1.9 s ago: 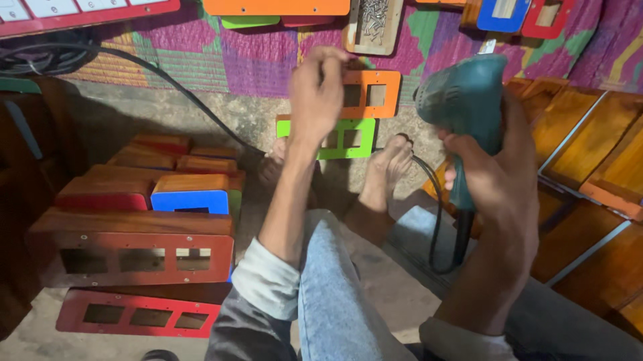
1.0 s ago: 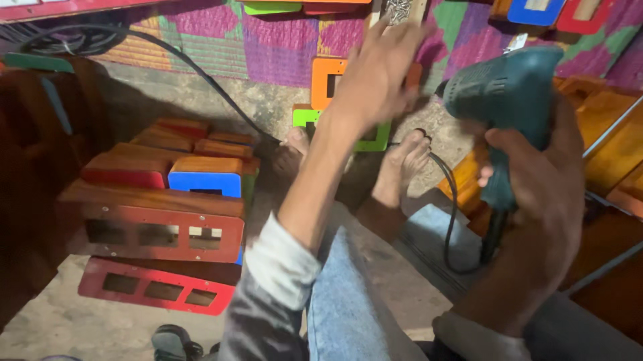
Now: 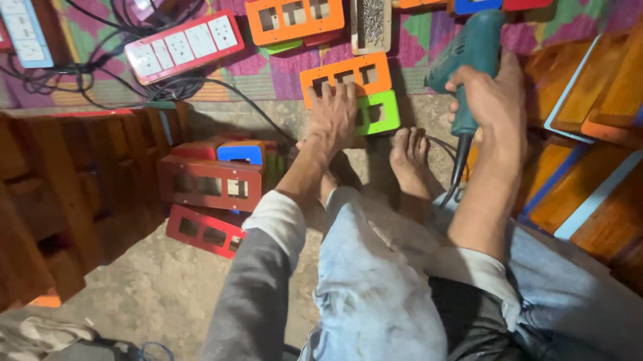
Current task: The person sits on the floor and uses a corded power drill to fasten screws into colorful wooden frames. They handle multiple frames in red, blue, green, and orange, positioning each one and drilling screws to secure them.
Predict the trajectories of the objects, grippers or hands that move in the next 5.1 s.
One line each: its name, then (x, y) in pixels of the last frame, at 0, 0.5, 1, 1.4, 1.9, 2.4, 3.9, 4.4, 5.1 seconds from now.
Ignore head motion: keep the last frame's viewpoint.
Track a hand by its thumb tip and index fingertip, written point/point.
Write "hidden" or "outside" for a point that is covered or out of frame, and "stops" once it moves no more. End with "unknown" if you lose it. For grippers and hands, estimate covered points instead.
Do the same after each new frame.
teal corded power drill: (472, 55) (478, 51) (459, 70) (469, 17) (467, 47) (446, 105) (423, 79) (416, 72) (430, 55)
orange wooden frame: (346, 78) outside (238, 15) (215, 61) (215, 61) (215, 61) hidden hidden hidden
lime green wooden frame: (362, 115) outside (287, 9) (263, 48) (263, 48) (263, 48) hidden hidden hidden
red wooden frame: (208, 234) (208, 234) (208, 234) (212, 223) (222, 178) (224, 169) (351, 86) (347, 86) (341, 86)
reddish-brown wooden frame: (209, 185) (209, 185) (209, 185) (209, 185) (218, 147) (276, 155) (368, 122) stops
left hand: (364, 144)/(349, 80) (327, 0)/outside (229, 108)/(191, 86) (238, 196)/(191, 213) (227, 157)/(205, 169) (263, 158)/(231, 139) (385, 80)/(377, 58) (387, 78)/(385, 56) (387, 61)/(389, 55)
right hand: (457, 76)/(474, 50) (464, 73)/(481, 48) (462, 59)/(456, 64) (479, 34)/(477, 27) (457, 68)/(454, 66) (440, 123)/(454, 86) (429, 115)/(441, 68) (424, 106)/(424, 62) (439, 89)/(438, 49)

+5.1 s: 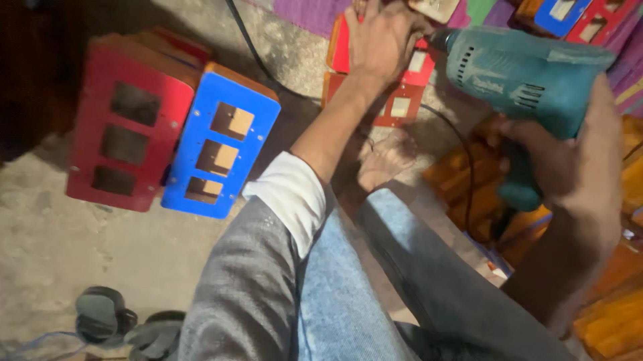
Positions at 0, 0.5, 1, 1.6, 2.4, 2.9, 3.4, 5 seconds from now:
teal corded power drill: (527, 82) (495, 132) (486, 132) (477, 136) (493, 146) (496, 143) (491, 138) (491, 165)
red wooden frame: (382, 52) (384, 54) (385, 57) (387, 71) stops
right hand: (514, 125)/(542, 81) (486, 176)/(512, 131) (476, 177)/(500, 136) (466, 182)/(498, 147) (481, 191)/(504, 146) (485, 193)/(507, 154) (478, 184)/(500, 145) (485, 215)/(506, 182)

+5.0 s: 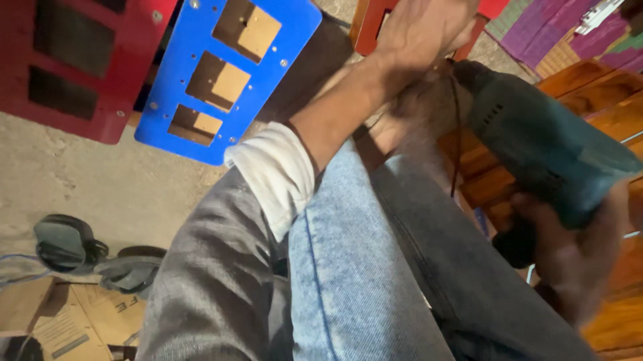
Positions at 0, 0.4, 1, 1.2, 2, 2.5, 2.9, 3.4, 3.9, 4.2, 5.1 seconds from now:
teal corded power drill: (548, 140) (530, 147) (533, 141) (537, 141) (550, 151) (488, 138) (493, 121) (485, 121) (485, 121) (484, 122) (524, 99)
left hand: (467, 21)/(463, 12) (436, 36)/(443, 38) (427, 70)/(443, 55) (432, 61)/(443, 53) (452, 50)/(442, 48) (374, 63)/(367, 34) (386, 45)/(383, 17) (391, 45)/(386, 18) (390, 48)/(390, 22) (389, 43)/(383, 12) (395, 53)/(391, 40)
right hand: (524, 197)/(560, 164) (507, 199)/(542, 171) (509, 194)/(554, 164) (514, 190)/(558, 162) (525, 211)/(548, 192) (483, 198)/(510, 154) (490, 182)/(510, 144) (482, 175)/(499, 139) (480, 174)/(506, 134) (484, 180)/(508, 132) (520, 165)/(522, 150)

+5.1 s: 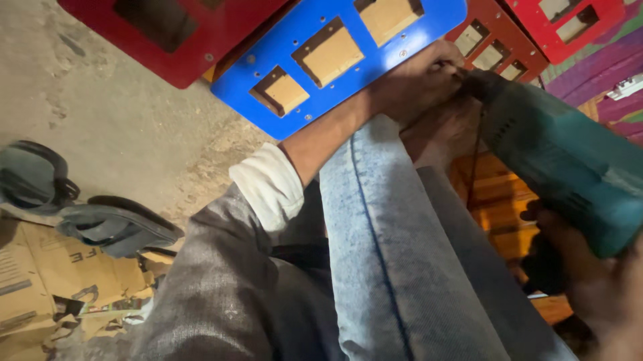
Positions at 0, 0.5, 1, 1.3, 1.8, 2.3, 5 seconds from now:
teal corded power drill: (568, 155) (589, 118) (587, 108) (585, 108) (581, 93) (583, 86) outside
red wooden frame: (563, 18) (563, 18) (563, 18) (563, 18) hidden hidden outside
left hand: (453, 76)/(456, 63) (461, 56)/(451, 45) (470, 15)/(433, 10) (466, 23)/(426, 19) (476, 25)/(468, 13) (467, 29)/(463, 17) outside
right hand: (548, 215)/(551, 201) (572, 187)/(562, 176) (573, 175)/(554, 172) (572, 178)/(555, 178) (572, 173)/(552, 179) (576, 179)/(554, 185) outside/(610, 132)

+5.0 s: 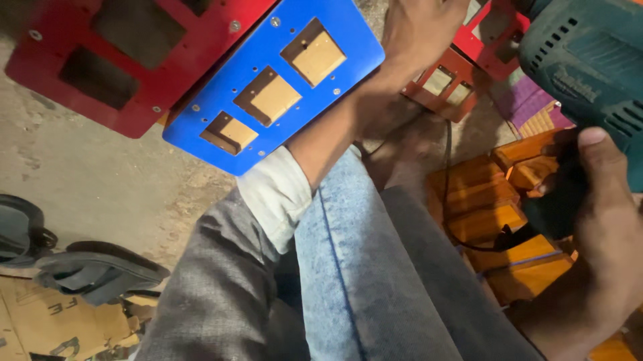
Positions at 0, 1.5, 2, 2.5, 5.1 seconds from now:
teal corded power drill: (593, 70) (599, 122) (598, 124) (600, 126) hidden
red wooden frame: (487, 30) hidden outside stops
red wooden frame: (139, 30) (139, 30) (139, 30) (139, 30) (179, 8)
blue wooden frame: (267, 96) (267, 96) (267, 96) (267, 96) (279, 68)
right hand: (595, 132)/(558, 146) (603, 155)/(580, 155) (606, 158)/(589, 155) (604, 147)/(583, 141) unknown

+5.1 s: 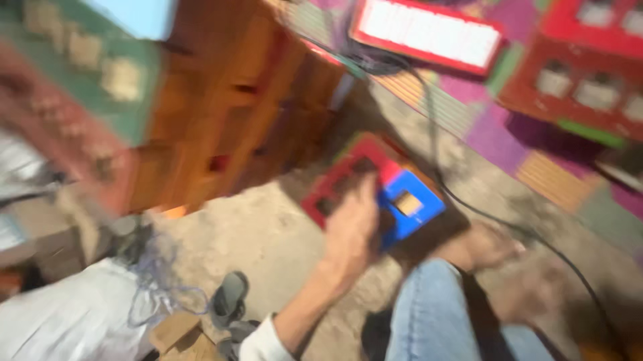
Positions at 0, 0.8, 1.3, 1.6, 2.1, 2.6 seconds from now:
red wooden frame: (350, 186) (561, 214) (556, 189) (544, 204) (548, 199) (568, 205)
blue wooden frame: (394, 213) (527, 257) (527, 228) (518, 241) stops
left hand: (367, 225)/(369, 174) (562, 259)/(581, 243) (559, 225)/(585, 209) (548, 238)/(573, 224) (581, 208)/(600, 190) (576, 229)/(602, 216)

